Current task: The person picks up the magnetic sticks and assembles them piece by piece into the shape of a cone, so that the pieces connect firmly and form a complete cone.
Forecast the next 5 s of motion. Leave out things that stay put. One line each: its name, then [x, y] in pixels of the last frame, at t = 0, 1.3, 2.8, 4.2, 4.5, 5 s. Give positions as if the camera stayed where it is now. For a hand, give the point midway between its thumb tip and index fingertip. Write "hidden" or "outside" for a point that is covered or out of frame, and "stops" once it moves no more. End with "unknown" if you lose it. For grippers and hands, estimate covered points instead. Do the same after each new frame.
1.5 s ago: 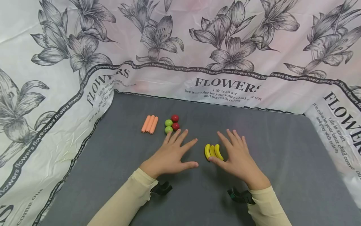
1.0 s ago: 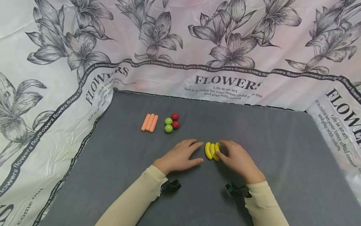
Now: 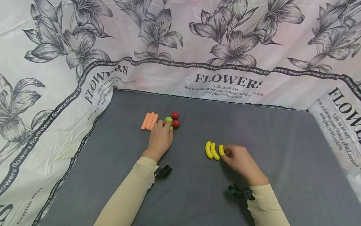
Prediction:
yellow curved magnetic stick: [221, 150] [199, 168] [189, 168] [179, 177] stops
yellow curved magnetic stick: [214, 151] [214, 151] [214, 151] [195, 153] [193, 153] [187, 155]
green magnetic ball: [170, 128] [178, 144] [180, 161] [180, 159] [181, 159] [179, 164]
left hand: [175, 128] [183, 144] [185, 160] [185, 160] [186, 159] [187, 155]
right hand: [224, 154] [202, 167] [194, 168] [198, 154] [196, 153] [189, 155]

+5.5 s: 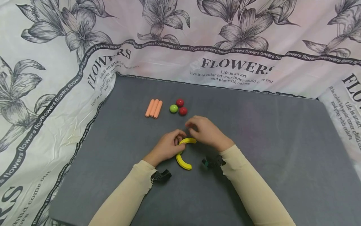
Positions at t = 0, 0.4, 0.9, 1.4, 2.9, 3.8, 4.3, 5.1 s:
yellow curved magnetic stick: [182, 163] [182, 163] [182, 163] [182, 163] [182, 163] [182, 163] [182, 163] [178, 172]
yellow curved magnetic stick: [187, 141] [187, 141] [186, 141] [187, 141] [184, 141] [182, 136] [182, 137] [177, 144]
yellow curved magnetic stick: [213, 133] [213, 133] [213, 133] [213, 133] [213, 133] [210, 136] [204, 140] [195, 143]
green magnetic ball: hidden hidden hidden hidden [177, 152] [177, 152] [177, 152] [168, 163]
red magnetic ball: [183, 111] [182, 111] [182, 111] [188, 121] [197, 142] [194, 137] [194, 137] [184, 143]
right hand: [190, 129] [185, 114] [182, 113] [188, 122] [198, 142] [211, 138] [205, 142] [195, 145]

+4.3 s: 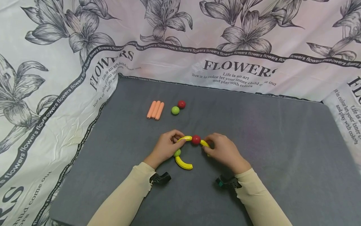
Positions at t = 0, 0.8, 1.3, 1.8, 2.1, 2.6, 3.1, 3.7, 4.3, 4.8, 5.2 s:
yellow curved magnetic stick: [183, 164] [179, 175] [183, 169] [188, 158] [191, 156] [195, 153] [197, 150] [198, 152] stops
yellow curved magnetic stick: [183, 139] [179, 147] [174, 150] [169, 154] [170, 155] [175, 155] [178, 156] stops
yellow curved magnetic stick: [205, 144] [196, 146] [191, 137] [182, 127] [183, 129] [183, 129] [182, 130] [178, 131] stops
green magnetic ball: [177, 153] [169, 165] [170, 164] [175, 159] [178, 160] [185, 161] [189, 158] stops
green magnetic ball: [175, 110] [175, 110] [175, 110] [175, 110] [175, 110] [175, 110] [175, 110] [175, 111] [178, 116] [194, 125] [194, 132]
red magnetic ball: [196, 139] [185, 145] [177, 138] [169, 133] [169, 134] [171, 135] [172, 138] stops
left hand: [188, 139] [195, 145] [188, 137] [180, 128] [180, 129] [182, 131] stops
right hand: [206, 144] [196, 147] [199, 144] [197, 159] [198, 157] [201, 151] [200, 145] [180, 113] [178, 117] [195, 125] [195, 133]

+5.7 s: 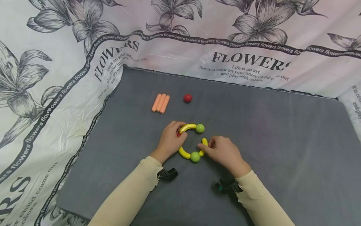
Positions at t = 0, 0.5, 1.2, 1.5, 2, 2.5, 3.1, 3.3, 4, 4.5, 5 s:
yellow curved magnetic stick: [204, 147] [207, 144] [214, 144] [214, 143] [214, 144] [214, 144] [213, 144] [213, 144] [213, 149] stops
yellow curved magnetic stick: [184, 153] [186, 153] [195, 156] [195, 156] [194, 156] stops
yellow curved magnetic stick: [188, 127] [190, 129] [195, 132] [195, 132] [195, 132] [194, 132] [191, 136] [190, 138] [190, 139] [197, 133] [197, 134]
green magnetic ball: [195, 157] [199, 156] [209, 157] [210, 156] [209, 157] [209, 157] [209, 157] [208, 157] [208, 158] stops
green magnetic ball: [200, 128] [203, 131] [209, 133] stops
red magnetic ball: [179, 133] [180, 134] [187, 143] stops
peach straight magnetic stick: [165, 104] [165, 104] [165, 104] [165, 104] [168, 98] [175, 108] [206, 123] [208, 125] [210, 130] stops
left hand: [189, 128] [191, 130] [189, 132] [189, 131] [169, 101] [176, 111] [209, 124] [211, 128] [208, 130] [200, 135] [200, 133]
right hand: [207, 148] [210, 146] [217, 146] [217, 145] [218, 145] [216, 145] [216, 144] [216, 144] [209, 135] stops

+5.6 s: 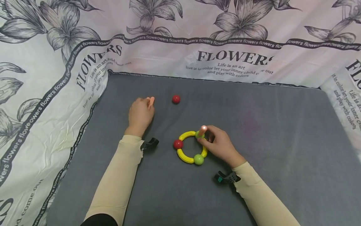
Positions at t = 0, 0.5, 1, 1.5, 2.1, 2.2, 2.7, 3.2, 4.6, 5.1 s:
yellow curved magnetic stick: [205, 149] [204, 149] [203, 147] [203, 147] [197, 150] [193, 151] [184, 148] [183, 145] stops
yellow curved magnetic stick: [184, 158] [183, 152] [181, 144] [181, 145] [179, 138] [178, 135] [180, 127] [185, 123] [188, 122] [188, 122]
yellow curved magnetic stick: [187, 134] [191, 130] [194, 128] [195, 128] [197, 127] [197, 128] [199, 130] [203, 132] [206, 133] [206, 133]
green magnetic ball: [199, 159] [195, 156] [192, 153] [192, 153] [184, 149] [180, 147] [174, 138] [177, 133] stops
green magnetic ball: [199, 135] [202, 134] [204, 134] [204, 134] [204, 137] [203, 141] [197, 146] stops
red magnetic ball: [178, 144] [179, 138] [181, 131] [182, 132] [184, 127] [186, 125] [191, 124] [197, 124] stops
peach straight magnetic stick: [202, 131] [205, 130] [207, 129] [207, 129] [206, 132] [204, 135] [197, 140] stops
peach straight magnetic stick: [151, 102] [152, 103] [174, 112] [182, 123] [183, 118] [186, 117] [193, 115] [200, 115] stops
peach straight magnetic stick: [145, 106] [145, 106] [145, 106] [145, 106] [145, 106] [145, 106] [145, 106] [144, 104] [180, 124] [180, 123]
left hand: [154, 104] [154, 111] [176, 118] [185, 128] [180, 139] [179, 135] [183, 123] [145, 104] [177, 124] [182, 100]
right hand: [202, 136] [203, 134] [206, 135] [206, 136] [204, 137] [201, 138] [199, 148] stops

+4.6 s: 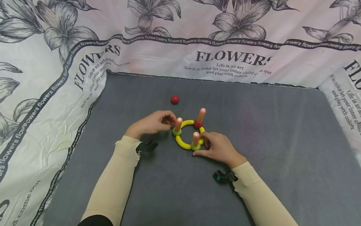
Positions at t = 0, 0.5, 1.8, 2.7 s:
red magnetic ball: [175, 99] [176, 99] [196, 128] [191, 123]
left hand: [176, 124] [180, 100] [198, 124] [189, 132]
right hand: [198, 148] [198, 147] [197, 139] [198, 135]

